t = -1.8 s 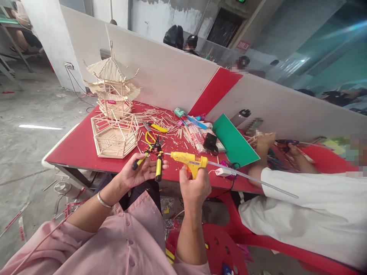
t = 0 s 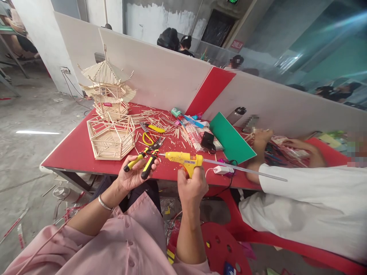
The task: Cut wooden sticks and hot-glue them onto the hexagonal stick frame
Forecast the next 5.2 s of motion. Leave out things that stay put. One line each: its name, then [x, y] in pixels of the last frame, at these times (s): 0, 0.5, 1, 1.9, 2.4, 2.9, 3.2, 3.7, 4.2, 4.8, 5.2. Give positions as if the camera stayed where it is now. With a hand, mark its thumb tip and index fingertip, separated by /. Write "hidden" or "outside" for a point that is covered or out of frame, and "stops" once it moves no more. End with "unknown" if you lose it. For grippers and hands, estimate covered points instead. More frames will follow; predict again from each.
yellow hot glue gun: [185, 160] [184, 160] [186, 163] [184, 160] [182, 159] [185, 160] [184, 159] [182, 160] [196, 164] [185, 160] [185, 160]
left hand: [139, 157]/[132, 167] [140, 158]/[132, 168] [141, 159]/[134, 170] [138, 157]/[131, 167] [137, 157]/[142, 155] unknown
right hand: [186, 169]/[188, 167] [187, 169]/[189, 166] [187, 171]/[190, 167] [185, 169]/[186, 167] [184, 169]/[185, 167] [184, 168]/[185, 167] [183, 168]/[185, 166] [184, 169]/[186, 165] [185, 169]/[191, 172] [162, 172]/[167, 162] [149, 181]/[150, 173]

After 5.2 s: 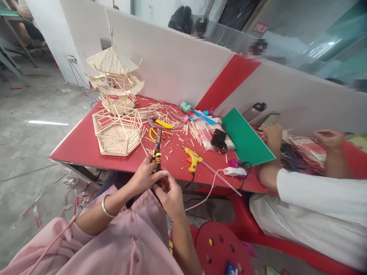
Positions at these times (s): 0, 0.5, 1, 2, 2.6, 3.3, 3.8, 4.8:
black and yellow snips: [157, 155] [171, 147] [167, 141] [167, 135] [173, 132] [161, 116] [145, 108] [143, 110]
left hand: [167, 170]/[159, 176] [161, 161]/[156, 166] [158, 158]/[159, 158] [159, 151]/[160, 149] [158, 157]/[159, 151] [153, 155]/[157, 154] stops
right hand: [156, 181]/[157, 172] [177, 163]/[172, 163] [173, 156]/[173, 152] [157, 147]/[161, 146] [167, 145]/[166, 145] [162, 126]/[161, 124] [148, 117]/[147, 116] [144, 118]/[144, 117]

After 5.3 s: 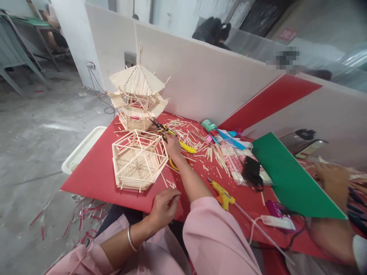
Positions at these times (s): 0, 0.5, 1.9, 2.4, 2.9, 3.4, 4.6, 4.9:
thin wooden stick: hidden hidden hidden hidden hidden hidden [157, 203] [166, 201]
left hand: [175, 197]/[182, 196] [148, 222]/[155, 218] [121, 182]/[121, 184] [120, 179]/[120, 178] [117, 185]/[118, 186] [118, 185]/[119, 184] [160, 204]/[160, 203] [157, 199]/[156, 202]
right hand: [164, 139]/[164, 135] [175, 183]/[172, 181] [139, 190]/[147, 186] [143, 186]/[148, 182] [140, 196]/[145, 186] [178, 181]/[177, 180] [166, 207]/[163, 202] [180, 204]/[176, 202]

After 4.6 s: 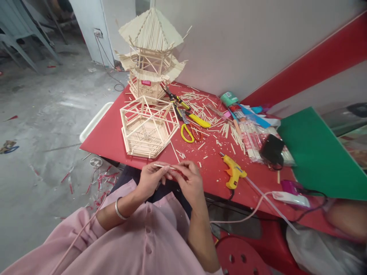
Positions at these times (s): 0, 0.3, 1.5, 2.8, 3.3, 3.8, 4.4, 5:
thin wooden stick: [166, 167] [175, 165] [183, 149] hidden hidden hidden hidden hidden
short wooden stick: hidden hidden [153, 171] [144, 158] [144, 158] [147, 165] [174, 162] [163, 169]
left hand: [170, 166]/[169, 167] [166, 162]/[165, 166] [157, 169]/[157, 173] [139, 155]/[141, 161] [139, 156]/[141, 160] [146, 162]/[147, 166] [178, 162]/[181, 165] [171, 166]/[172, 170]
right hand: [174, 170]/[172, 166] [190, 169]/[185, 168] [191, 157]/[188, 155] [150, 160]/[151, 160] [150, 161]/[151, 159] [155, 167]/[152, 163] [207, 136]/[204, 131] [180, 169]/[173, 167]

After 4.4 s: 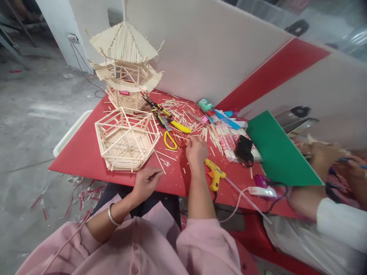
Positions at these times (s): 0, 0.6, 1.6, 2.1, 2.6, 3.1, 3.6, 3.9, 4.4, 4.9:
thin wooden stick: hidden [152, 179] [186, 153] hidden hidden hidden hidden hidden hidden hidden
short wooden stick: [158, 173] [147, 183] [148, 182] [142, 183] [135, 183] [128, 183] [124, 175] stops
left hand: [162, 173]/[165, 175] [155, 179]/[156, 182] [151, 181]/[152, 185] [160, 175]/[163, 176] [160, 177]/[162, 179] [129, 182]/[130, 182] [115, 174]/[118, 177] [118, 173]/[120, 178] stops
right hand: [188, 142]/[186, 138] [164, 180]/[157, 178] [193, 160]/[192, 160] [161, 136]/[160, 135] [166, 144]/[165, 143] [137, 189]/[129, 182] [135, 177]/[133, 175] stops

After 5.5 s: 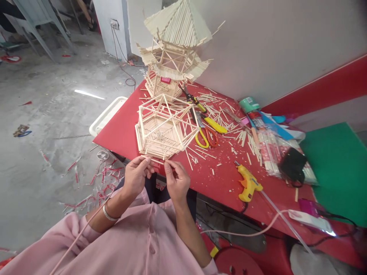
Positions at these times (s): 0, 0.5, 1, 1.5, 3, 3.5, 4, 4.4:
yellow hot glue gun: [249, 183] [251, 178] [240, 184] [227, 190] [178, 164] [178, 164] [179, 164] [190, 168]
short wooden stick: [157, 160] [157, 159] [152, 160] [155, 159] [149, 158] [149, 158] [150, 158] [153, 158]
right hand: [168, 164]/[165, 162] [247, 182]/[244, 179] unknown

